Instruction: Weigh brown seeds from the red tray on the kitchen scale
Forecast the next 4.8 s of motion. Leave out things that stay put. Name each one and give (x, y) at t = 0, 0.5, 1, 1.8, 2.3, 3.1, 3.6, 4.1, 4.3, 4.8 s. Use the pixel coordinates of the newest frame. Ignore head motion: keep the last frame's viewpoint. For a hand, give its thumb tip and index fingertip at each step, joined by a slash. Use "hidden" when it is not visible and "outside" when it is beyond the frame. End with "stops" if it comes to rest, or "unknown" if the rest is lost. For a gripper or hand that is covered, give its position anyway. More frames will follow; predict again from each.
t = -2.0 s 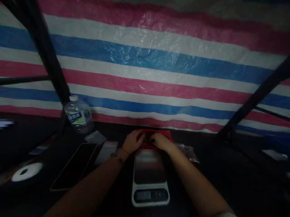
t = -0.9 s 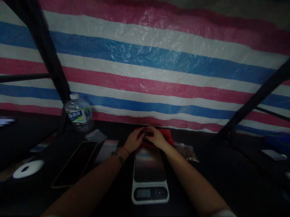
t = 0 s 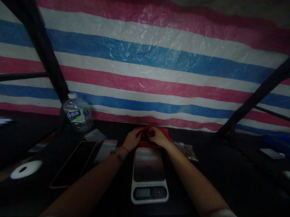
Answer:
small clear plastic cup: (150, 133) (150, 133) (147, 134) (146, 133) (147, 135) (144, 134) (141, 134) (143, 135) stops
left hand: (141, 134)/(145, 130) (140, 134)/(145, 129) (140, 135)/(146, 129) (144, 137)/(148, 133) (144, 135)/(147, 133) (146, 138)/(146, 132) (144, 136)/(145, 129) (146, 138)/(146, 131) stops
right hand: (150, 138)/(148, 133) (150, 138)/(149, 132) (148, 137)/(147, 129) (149, 130)/(148, 131) (149, 139)/(146, 134) (149, 137)/(143, 128) (152, 136)/(147, 129) unknown

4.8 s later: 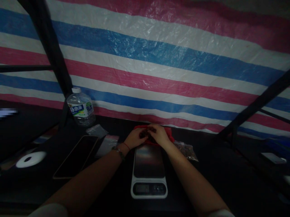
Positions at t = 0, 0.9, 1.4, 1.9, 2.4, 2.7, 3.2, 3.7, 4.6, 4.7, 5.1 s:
right hand: (149, 131)/(146, 127) (157, 137)/(154, 136) (152, 131)/(148, 129) (150, 134)/(146, 132) (151, 138)/(148, 135) (153, 138)/(149, 137) (151, 130)/(148, 127) (149, 133)/(145, 131) (149, 131)/(146, 129) (148, 132)/(145, 130) (152, 130)/(149, 129)

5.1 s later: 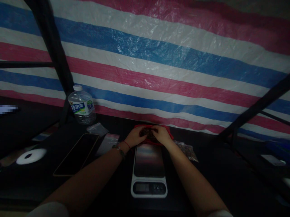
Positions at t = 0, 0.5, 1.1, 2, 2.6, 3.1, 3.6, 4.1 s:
small clear plastic cup: (144, 132) (144, 133) (145, 133) (153, 159) (153, 159) (153, 159) (153, 159) (151, 155)
small clear zip bag: (109, 143) (109, 143) (109, 143) (120, 148) (130, 140) (149, 136) (141, 136) (139, 138)
left hand: (146, 136)/(148, 128) (147, 137)/(149, 130) (148, 138)/(151, 126) (117, 154)/(122, 137) (132, 146)/(134, 130) (151, 142)/(154, 126) (145, 143)/(146, 128) (143, 145)/(142, 130)
right hand: (153, 130)/(150, 128) (150, 131)/(147, 130) (153, 126)/(150, 124) (154, 126)/(150, 125) (150, 131)/(146, 131) (148, 136)/(148, 137) (153, 139)/(149, 136) (154, 165)/(147, 159)

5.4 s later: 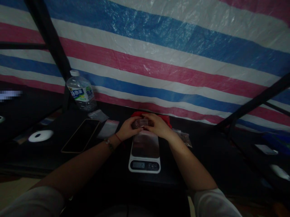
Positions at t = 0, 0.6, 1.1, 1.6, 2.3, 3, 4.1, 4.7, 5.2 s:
small clear plastic cup: (145, 122) (146, 129) (146, 132) (146, 132) (146, 132) (146, 132) (142, 122) stops
small clear zip bag: (138, 124) (133, 120) (129, 117) (130, 117) (130, 117) (134, 126) hidden hidden hidden
right hand: (145, 127)/(140, 116) (146, 133)/(144, 129) (151, 121)/(149, 121) (143, 124)/(139, 121) (146, 126)/(141, 123) (148, 123)/(144, 124) (147, 120)/(143, 120) (145, 121)/(139, 113) (144, 116)/(140, 114)

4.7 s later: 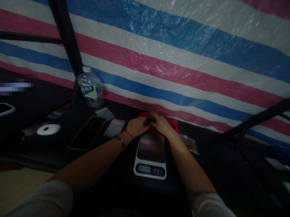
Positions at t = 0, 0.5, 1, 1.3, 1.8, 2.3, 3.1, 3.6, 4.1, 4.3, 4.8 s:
right hand: (153, 123)/(147, 114) (152, 117)/(147, 115) (150, 129)/(148, 123) (153, 129)/(149, 126) (153, 128)/(151, 127) (155, 128)/(152, 127) (154, 122)/(151, 121) (151, 123)/(148, 122) (149, 120)/(148, 121) (150, 119)/(148, 120) (156, 131)/(156, 127)

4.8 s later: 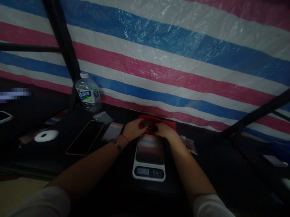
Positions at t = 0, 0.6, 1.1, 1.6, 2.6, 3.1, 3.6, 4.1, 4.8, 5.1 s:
small clear plastic cup: (144, 124) (145, 126) (146, 126) (146, 125) (146, 126) (147, 122) (149, 126) (149, 140) (148, 143) (148, 143)
small clear zip bag: hidden hidden hidden hidden hidden hidden hidden (135, 120) (144, 127) (147, 125)
left hand: (147, 127)/(145, 121) (148, 131)/(147, 126) (149, 129)/(146, 125) (148, 129)/(147, 124) (148, 130)/(149, 121) (146, 127)/(146, 119) (145, 128)/(145, 116) (138, 120)/(139, 114) (147, 131)/(149, 118) (145, 132)/(147, 116)
right hand: (155, 133)/(154, 129) (156, 126)/(153, 125) (148, 127)/(145, 126) (149, 125)/(146, 125) (152, 123)/(148, 124) (147, 126)/(144, 120) (150, 128)/(148, 126) (151, 149)/(146, 141) (145, 130)/(144, 133) (147, 129)/(145, 128)

